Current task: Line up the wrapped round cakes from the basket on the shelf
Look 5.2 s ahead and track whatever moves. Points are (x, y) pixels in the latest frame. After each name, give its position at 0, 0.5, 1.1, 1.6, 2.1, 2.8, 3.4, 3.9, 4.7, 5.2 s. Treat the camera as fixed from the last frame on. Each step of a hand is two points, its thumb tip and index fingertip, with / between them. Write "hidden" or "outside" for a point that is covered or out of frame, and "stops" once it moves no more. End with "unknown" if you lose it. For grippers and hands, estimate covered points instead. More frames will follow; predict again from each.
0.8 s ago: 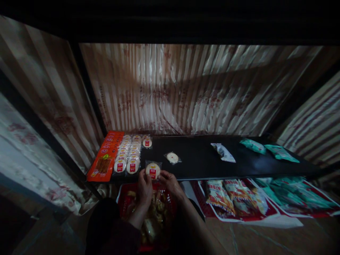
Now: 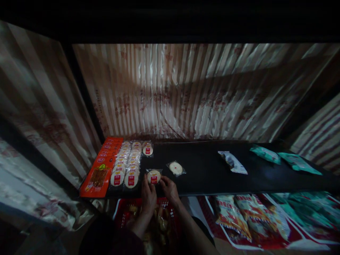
wrapped round cake with red label: (154, 177) (151, 171) (150, 164) (150, 160) (149, 157) (149, 154) stops
left hand: (149, 184)/(145, 175) (148, 180)/(143, 169) (149, 177)/(145, 165) (150, 173)/(146, 162) (150, 170)/(147, 159) stops
right hand: (161, 180)/(158, 178) (159, 174)/(156, 173) (157, 167)/(155, 167) (156, 163)/(154, 163) (155, 160)/(154, 159) (155, 157)/(154, 157) (155, 157)/(154, 155) (155, 154)/(155, 152) (153, 153)/(153, 150) (155, 162)/(155, 157)

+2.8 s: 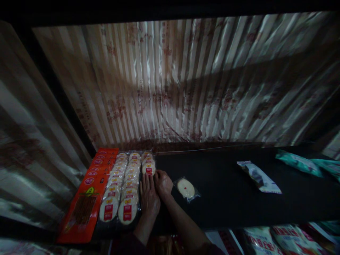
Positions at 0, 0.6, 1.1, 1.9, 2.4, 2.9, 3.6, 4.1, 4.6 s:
left hand: (151, 189)/(151, 176) (152, 189)/(152, 176) (153, 189)/(152, 176) (153, 190)/(153, 176) (152, 188)/(151, 177) (154, 209)/(155, 197) outside outside outside
right hand: (157, 173)/(155, 173) (157, 174)/(155, 169) (157, 170)/(157, 165) (154, 168)/(154, 162) (158, 180)/(157, 172) (159, 200)/(155, 191) outside/(147, 250) outside outside

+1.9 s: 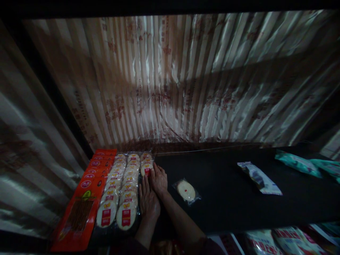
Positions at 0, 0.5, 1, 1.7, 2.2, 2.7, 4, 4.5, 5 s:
left hand: (152, 192)/(152, 177) (151, 190)/(150, 179) (153, 212)/(154, 199) outside outside outside outside outside outside
right hand: (153, 169)/(153, 163) (157, 181)/(157, 173) (159, 203)/(154, 194) outside outside outside unknown

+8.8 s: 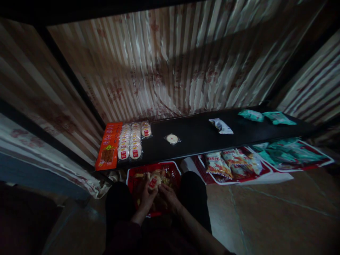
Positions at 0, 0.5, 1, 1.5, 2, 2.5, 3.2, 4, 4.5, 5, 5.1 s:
wrapped round cake with red label: (155, 182) (157, 183) (156, 184) (156, 176) (154, 163) (152, 152) (152, 147) (150, 140) (149, 138) stops
left hand: (156, 189)/(151, 181) (152, 186)/(150, 186) (152, 187)/(149, 183) (150, 179)/(150, 177) (147, 167)/(149, 164) (148, 159)/(148, 154) (152, 159)/(150, 150) (153, 152)/(150, 144) (153, 150)/(149, 141) stops
right hand: (159, 185)/(156, 184) (162, 182)/(159, 182) (162, 183)/(160, 182) (161, 176)/(159, 175) (160, 163)/(158, 161) (158, 153)/(157, 151) (157, 147)/(156, 146) (156, 141)/(154, 140) (154, 138)/(153, 138) stops

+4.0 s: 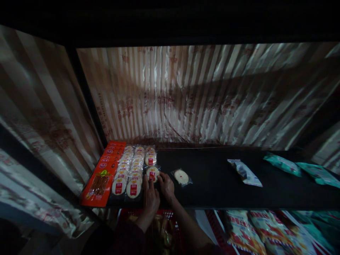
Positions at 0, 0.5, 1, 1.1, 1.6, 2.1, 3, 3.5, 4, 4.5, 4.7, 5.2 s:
wrapped round cake with red label: (152, 174) (152, 169) (152, 167) (151, 166) (151, 166) stops
left hand: (155, 191)/(152, 178) (154, 187)/(151, 174) (154, 184)/(151, 172) (154, 184)/(151, 171) (153, 183)/(151, 171) (152, 182)/(151, 171) (153, 182)/(151, 171) (153, 181)/(152, 171) (152, 180)/(151, 171) (154, 195)/(157, 184) (155, 203)/(157, 190) (147, 243)/(152, 220)
right hand: (159, 176)/(158, 173) (158, 171)/(156, 169) (158, 169)/(156, 167) (158, 168)/(156, 166) (157, 167)/(156, 165) (157, 166)/(156, 165) (156, 168)/(156, 164) (157, 170)/(156, 166) (158, 172)/(156, 167) (160, 183)/(157, 177) (160, 188)/(156, 181) (156, 220)/(150, 212)

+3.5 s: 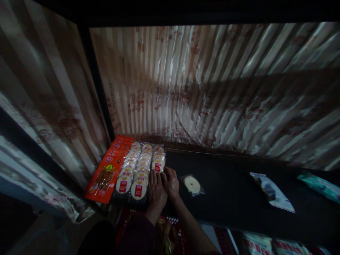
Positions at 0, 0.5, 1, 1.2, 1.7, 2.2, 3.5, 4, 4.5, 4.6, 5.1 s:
left hand: (159, 184)/(159, 173) (159, 183)/(158, 173) (160, 200)/(164, 188) (160, 209)/(163, 194) (149, 251)/(155, 226) outside unknown
right hand: (165, 173)/(164, 168) (166, 175)/(164, 169) (167, 188)/(164, 180) (167, 193)/(163, 185) (161, 229)/(154, 219) outside outside outside outside outside outside

